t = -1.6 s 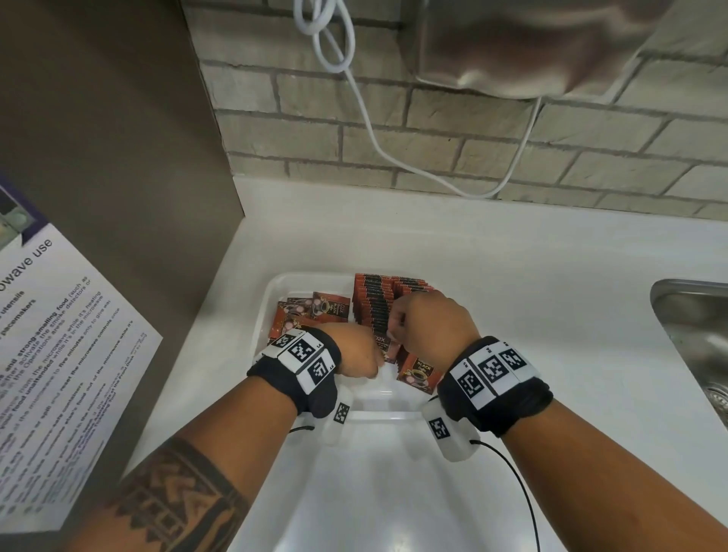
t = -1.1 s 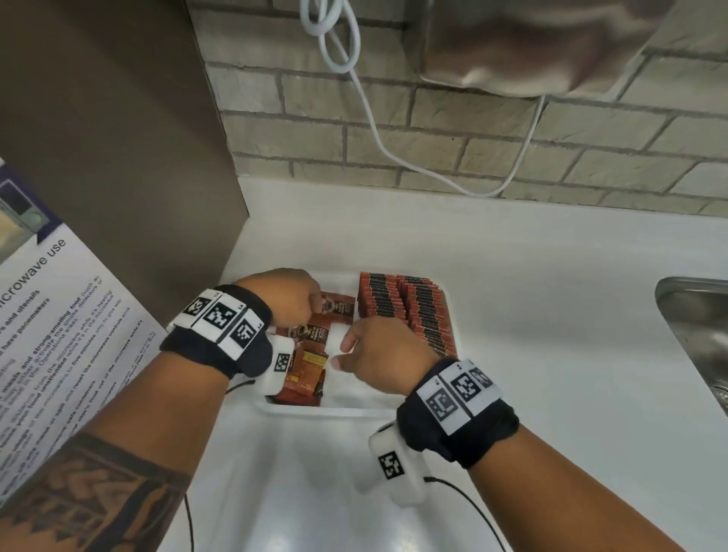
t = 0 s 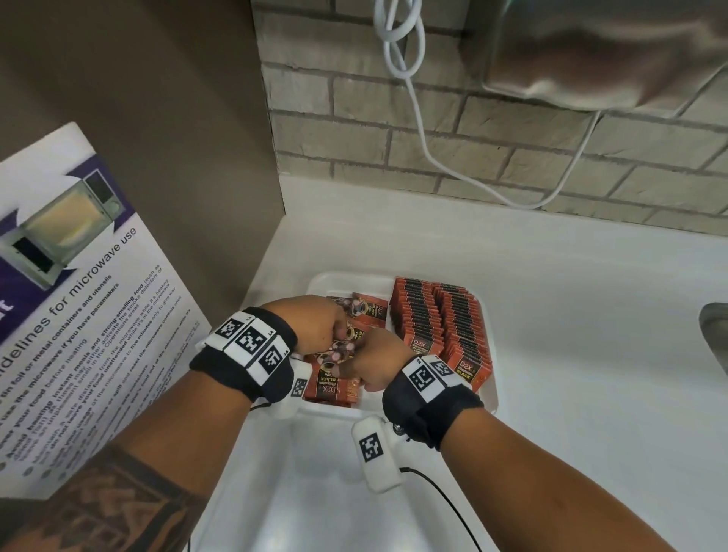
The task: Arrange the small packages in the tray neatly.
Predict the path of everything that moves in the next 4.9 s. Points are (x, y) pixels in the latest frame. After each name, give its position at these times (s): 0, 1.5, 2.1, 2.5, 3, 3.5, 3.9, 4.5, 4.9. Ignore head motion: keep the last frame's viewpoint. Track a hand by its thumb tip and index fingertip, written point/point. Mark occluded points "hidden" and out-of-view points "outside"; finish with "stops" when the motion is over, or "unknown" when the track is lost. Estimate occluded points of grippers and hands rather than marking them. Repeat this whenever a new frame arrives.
bunch of orange coffee sachets: (339, 353) (348, 349) (377, 349) (449, 327) (498, 352) (555, 363) (471, 336) (423, 314) (423, 318)
left hand: (320, 331)/(344, 335) (318, 335)/(330, 337) (337, 281)/(350, 283) (414, 273)/(431, 248) (432, 294)/(440, 260) (434, 302)/(427, 259) (416, 306)/(419, 267) (401, 276)/(397, 259) (397, 276)/(393, 252)
right hand: (333, 369)/(359, 370) (336, 370)/(348, 359) (370, 339)/(372, 333) (419, 294)/(417, 288) (431, 295)/(447, 274) (452, 288)/(468, 281) (421, 314)/(429, 264) (417, 287)/(426, 272) (428, 305)/(416, 290)

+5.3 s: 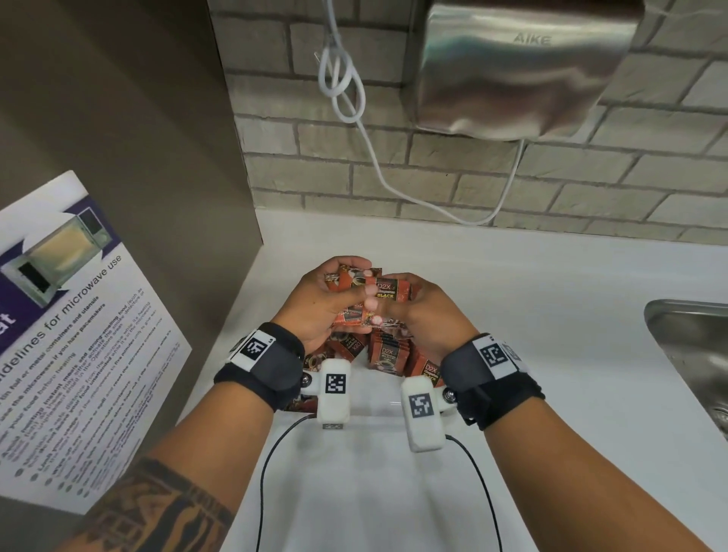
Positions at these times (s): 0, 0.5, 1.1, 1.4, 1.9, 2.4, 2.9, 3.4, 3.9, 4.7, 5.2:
bunch of orange coffee sachets: (364, 298) (364, 297) (364, 293) (364, 304) (364, 307) (366, 295) (369, 293) (370, 293) (374, 284) (376, 287) (392, 311)
left hand: (375, 285)/(371, 268) (370, 303)/(371, 270) (367, 288)/(367, 268) (378, 293)/(377, 278) (375, 279)/(372, 282) (363, 294)/(364, 270) (374, 290)/(369, 268) (347, 291)/(359, 263) (367, 292)/(364, 266) (366, 278)/(359, 260) (401, 341)/(421, 265)
right hand: (364, 304)/(376, 286) (387, 274)/(387, 276) (388, 290)/(391, 267) (370, 311)/(370, 308) (366, 302)/(373, 282) (376, 302)/(378, 298) (393, 280)/(399, 262) (386, 300)/(377, 275) (386, 282)/(391, 270) (374, 275)/(380, 276) (374, 297)/(363, 281)

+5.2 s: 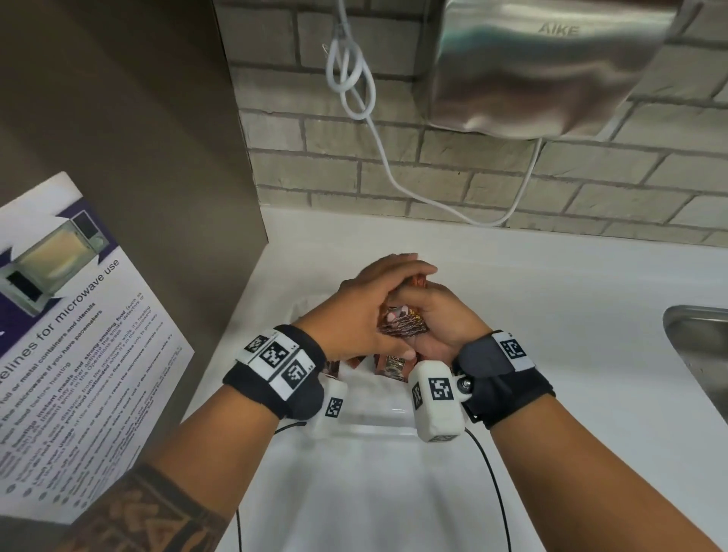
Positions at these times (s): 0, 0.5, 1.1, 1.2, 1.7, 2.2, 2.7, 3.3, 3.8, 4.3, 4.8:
bunch of orange coffee sachets: (400, 319) (390, 295) (379, 295) (382, 302) (381, 307) (354, 356) (384, 378) (388, 379) (377, 334) (359, 332) (383, 376)
orange coffee sachet: hidden hidden hidden hidden (394, 307) (396, 362) (400, 371) (402, 366) (400, 368) (400, 368) hidden
orange coffee sachet: hidden hidden hidden hidden hidden hidden hidden hidden (381, 334) (393, 335) (401, 369)
left hand: (410, 351)/(432, 272) (401, 340)/(415, 254) (400, 285)/(411, 267) (405, 297)/(413, 279) (402, 333)/(407, 297) (357, 376)/(364, 367) (383, 405)/(381, 396) (388, 400)/(381, 396) (398, 361)/(400, 345) (380, 361)/(375, 350) (389, 399)/(376, 393)
right hand: (382, 304)/(371, 286) (391, 298)/(390, 293) (413, 288)/(422, 277) (419, 276)/(428, 268) (407, 295)/(406, 291) (409, 349)/(406, 350) (406, 361)/(401, 360) (408, 350)/(405, 344) (398, 339)/(401, 330) (413, 325)/(409, 327) (409, 358)/(404, 359)

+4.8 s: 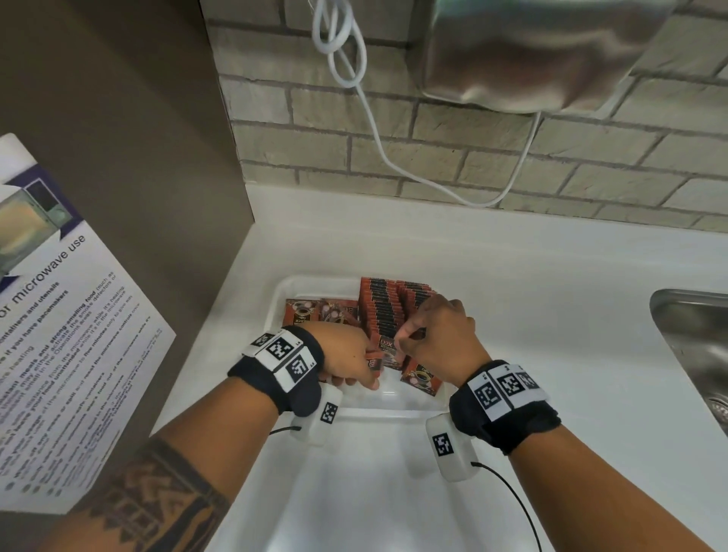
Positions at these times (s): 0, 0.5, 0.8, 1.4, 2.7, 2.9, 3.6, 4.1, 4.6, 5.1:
bunch of orange coffee sachets: (372, 359) (382, 364) (379, 366) (375, 312) (378, 369) (378, 370) (289, 287) (301, 325) (385, 348) (355, 324)
orange coffee sachet: hidden hidden hidden (380, 310) (391, 355) (390, 355) (383, 355) (376, 355) hidden hidden
left hand: (378, 382)/(365, 376) (387, 385)/(365, 385) (376, 382)/(369, 382) (398, 344)/(396, 326) (391, 387)/(365, 387) (392, 392)/(370, 388) (309, 291)/(306, 301) (316, 343)/(303, 353) (388, 373)/(388, 375) (381, 351)/(374, 346)
right hand: (399, 341)/(394, 342) (399, 346)/(395, 335) (400, 329)/(398, 322) (392, 315)/(398, 305) (399, 348)/(392, 343) (397, 349)/(392, 341) (353, 331)/(345, 336) (400, 342)/(395, 353) (436, 340)/(427, 347) (401, 324)/(404, 324)

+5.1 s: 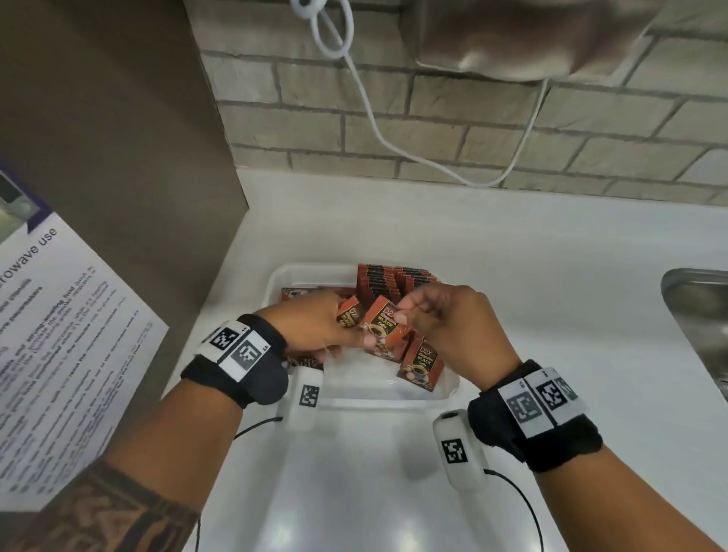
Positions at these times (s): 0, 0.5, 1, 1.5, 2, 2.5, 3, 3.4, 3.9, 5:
bunch of orange coffee sachets: (350, 313) (373, 358) (378, 359) (379, 361) (394, 373) (408, 377) (406, 368) (399, 366) (409, 373) (410, 375)
orange coffee sachet: (384, 322) (389, 351) (391, 350) (383, 350) stops
left hand: (378, 340)/(371, 335) (383, 378)/(356, 376) (387, 381)/(359, 380) (387, 381)/(361, 379) (404, 392)/(378, 389) (421, 392)/(396, 385) (416, 386)/(388, 390) (415, 378)/(389, 383) (419, 390)/(396, 391) (422, 390)/(395, 388)
right hand: (398, 313)/(400, 313) (390, 342)/(388, 347) (392, 340)/(389, 336) (400, 326)/(402, 325) (443, 337)/(440, 341) (444, 347)/(439, 346) (439, 351)/(434, 346) stops

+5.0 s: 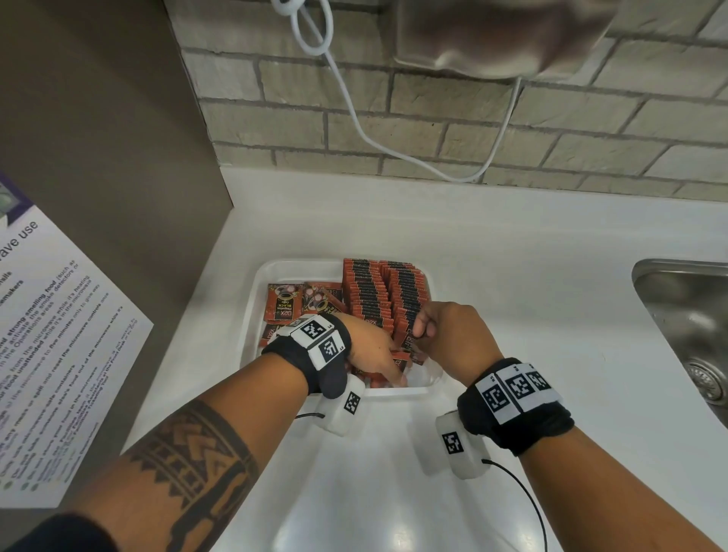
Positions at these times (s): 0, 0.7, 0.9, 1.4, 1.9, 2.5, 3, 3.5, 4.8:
bunch of orange coffee sachets: (396, 364) (369, 353) (365, 358) (317, 307) (242, 275) (241, 277) (241, 279) (246, 278) (242, 295)
left hand: (407, 378)/(382, 378) (381, 370)/(361, 374) (377, 375)/(357, 379) (318, 332)/(325, 338) (244, 292)/(264, 286) (242, 295)/(262, 290) (236, 297)/(259, 292) (248, 298)/(267, 294) (245, 263)/(253, 276)
right hand: (423, 344)/(417, 339) (423, 339)/(415, 341) (421, 338)/(413, 340) (398, 321)/(404, 321) (273, 341)/(296, 342) (284, 327)/(304, 315) (289, 314)/(310, 304) (278, 322)/(295, 320) (256, 325)/(276, 313)

